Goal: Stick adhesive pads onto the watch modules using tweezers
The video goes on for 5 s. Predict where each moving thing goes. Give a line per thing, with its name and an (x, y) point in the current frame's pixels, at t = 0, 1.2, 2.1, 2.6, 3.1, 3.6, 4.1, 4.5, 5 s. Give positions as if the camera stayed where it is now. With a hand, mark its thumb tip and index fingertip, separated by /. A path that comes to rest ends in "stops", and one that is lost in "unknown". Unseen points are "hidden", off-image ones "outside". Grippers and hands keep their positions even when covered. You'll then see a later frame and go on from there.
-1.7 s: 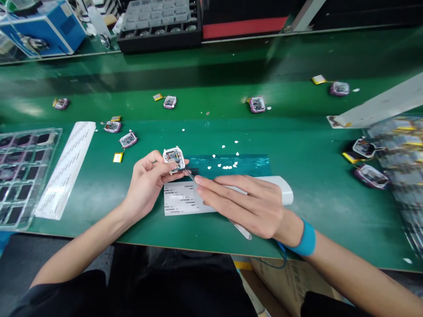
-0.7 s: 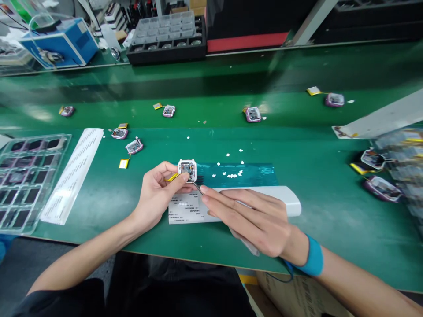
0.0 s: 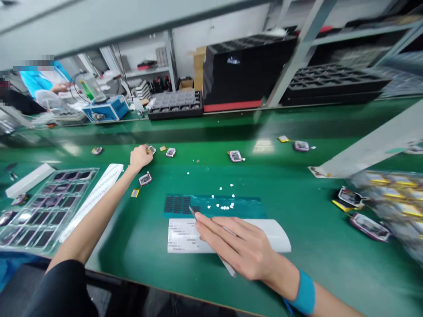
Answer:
metal tweezers: (212, 241) (221, 228) (221, 230) (220, 231) (219, 226) (214, 242) (216, 215) (222, 213) (224, 211)
white watch module: (151, 150) (131, 155) stops
purple watch module: (171, 152) (196, 213) (196, 219) (194, 219) (194, 216) (195, 218) (196, 222) stops
left hand: (154, 151)/(154, 147) (204, 213)/(202, 209) (206, 220)/(208, 218) (205, 218)/(207, 217) (204, 215)/(200, 212) (204, 222)/(200, 220) (204, 225)/(199, 226) (207, 227)/(203, 222) (210, 226)/(203, 221)
right hand: (213, 239)/(199, 228) (216, 219)/(206, 215) (227, 219)/(207, 216) (221, 218)/(206, 214) (225, 215)/(207, 212) (218, 229)/(204, 217) (202, 218)/(201, 220) (203, 218)/(207, 226) (203, 216)/(206, 225)

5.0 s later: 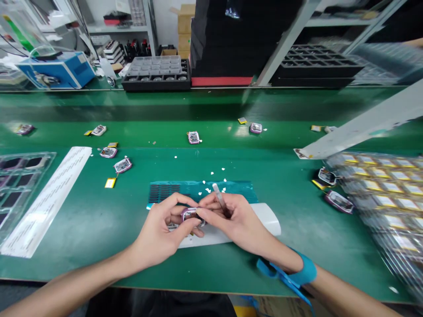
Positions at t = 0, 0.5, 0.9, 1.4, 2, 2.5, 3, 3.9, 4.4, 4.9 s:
metal tweezers: (220, 200) (217, 202) (213, 225) (213, 208) (210, 210) (234, 195) (230, 194) (217, 196) (212, 197) (216, 198)
purple watch module: (193, 217) (190, 219) (189, 218) (168, 245) (168, 240) (196, 227) (201, 227) (177, 198) (181, 203) (186, 212)
left hand: (204, 219)/(196, 212) (202, 216)/(193, 212) (201, 217)/(194, 213) (169, 244)/(178, 242) (171, 242)/(177, 240) (204, 236)/(208, 228) (210, 240)/(212, 227) (181, 196)/(183, 197) (180, 204)/(189, 206) (179, 207)/(189, 208)
right hand: (197, 209)/(199, 217) (199, 208)/(198, 217) (210, 215)/(198, 214) (199, 204)/(205, 227) (196, 212)/(200, 230) (222, 183)/(217, 209) (215, 185)/(211, 210) unknown

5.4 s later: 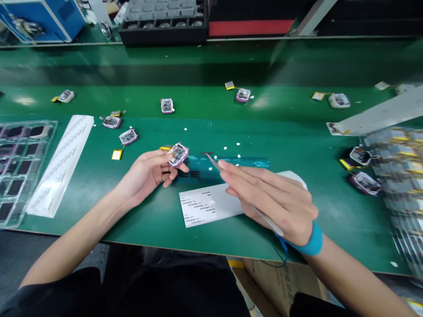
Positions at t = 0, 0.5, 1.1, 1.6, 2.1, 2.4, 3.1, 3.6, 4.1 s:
metal tweezers: (245, 195) (225, 211) (212, 210) (219, 209) (224, 205) (226, 205) (229, 214) (244, 212) (233, 191)
purple watch module: (178, 155) (175, 158) (180, 164) (183, 161) (179, 157) (180, 158) (114, 96) (107, 100) (107, 100)
purple watch module: (167, 106) (167, 106) (167, 106) (167, 106) (167, 106) (167, 106) (167, 106) (164, 123) (202, 181)
left hand: (177, 156)/(180, 160) (182, 160)/(174, 163) (188, 165)/(177, 172) (193, 163)/(182, 166) (191, 164)/(177, 160) (191, 165)/(177, 155) (129, 96)/(126, 96) (161, 113)/(161, 117) (215, 182)/(212, 173)
right hand: (231, 188)/(218, 176) (215, 200)/(204, 194) (207, 205)/(195, 195) (211, 202)/(199, 189) (217, 195)/(203, 186) (214, 194)/(205, 186) (217, 199)/(204, 195) (232, 197)/(218, 198) (220, 185)/(215, 184)

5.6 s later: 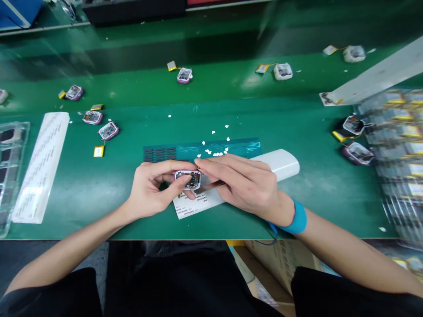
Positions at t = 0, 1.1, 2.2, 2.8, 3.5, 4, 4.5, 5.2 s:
metal tweezers: (213, 186) (213, 194) (260, 150) (219, 154) (215, 154) (243, 146) (231, 153) (229, 153)
purple watch module: (188, 180) (188, 179) (198, 205) (185, 188) (178, 185) (186, 174) (190, 174) (190, 174)
white adhesive backing sheet: (235, 184) (235, 184) (237, 182) (228, 171) (226, 171) (222, 174) stops
left hand: (193, 178)/(200, 171) (195, 173)/(182, 170) (200, 201)/(206, 201) (184, 187)/(188, 186) (182, 186)/(186, 185) (191, 184)/(198, 164) (195, 190)/(201, 160) (196, 189)/(202, 160)
right hand: (214, 170)/(195, 168) (214, 171)/(196, 169) (239, 138)/(210, 164) (210, 142)/(207, 162) (205, 144)/(200, 167) (235, 133)/(215, 157) (218, 144)/(204, 176) (216, 146)/(201, 174)

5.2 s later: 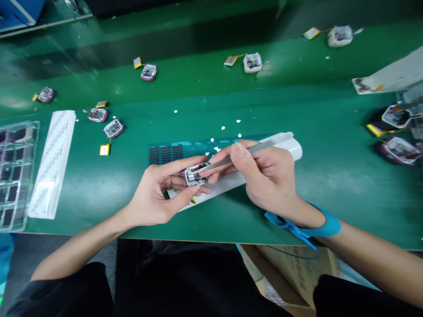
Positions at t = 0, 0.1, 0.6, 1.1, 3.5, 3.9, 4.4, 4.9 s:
metal tweezers: (243, 153) (247, 156) (252, 133) (228, 158) (214, 170) (222, 200) (220, 205) (233, 196)
purple watch module: (197, 174) (197, 174) (186, 175) (194, 203) (102, 161) (153, 154) (173, 154) (171, 148)
white adhesive backing sheet: (233, 175) (233, 175) (233, 175) (233, 186) (228, 183) stops
left hand: (204, 191)/(210, 159) (201, 187)/(210, 159) (190, 173)/(197, 170) (193, 198)/(201, 198) (174, 145)/(162, 149) (181, 152)/(172, 156) (185, 155)/(175, 153) (182, 155)/(178, 143)
right hand: (228, 146)/(210, 176) (227, 151)/(210, 180) (252, 116)/(223, 139) (213, 156)/(205, 164) (222, 182)/(194, 173) (219, 193)/(190, 185) (215, 196)/(194, 187) (218, 181)/(197, 175)

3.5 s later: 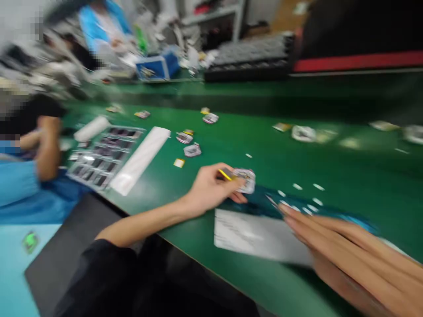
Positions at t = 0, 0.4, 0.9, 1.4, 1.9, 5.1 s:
metal tweezers: (304, 226) (308, 262) (300, 267) (323, 265) (319, 251) (323, 253)
purple watch module: (243, 180) (276, 190) (280, 195) (284, 191) (240, 163) (198, 121)
left hand: (259, 185)/(241, 182) (262, 193)/(248, 192) (262, 197)/(249, 190) (261, 196)/(256, 183) (239, 167)/(230, 154) unknown
right hand: (305, 243)/(287, 219) (301, 252)/(269, 227) (293, 253)/(267, 231) (298, 239)/(282, 221) (297, 233)/(283, 216) (351, 261)/(336, 271)

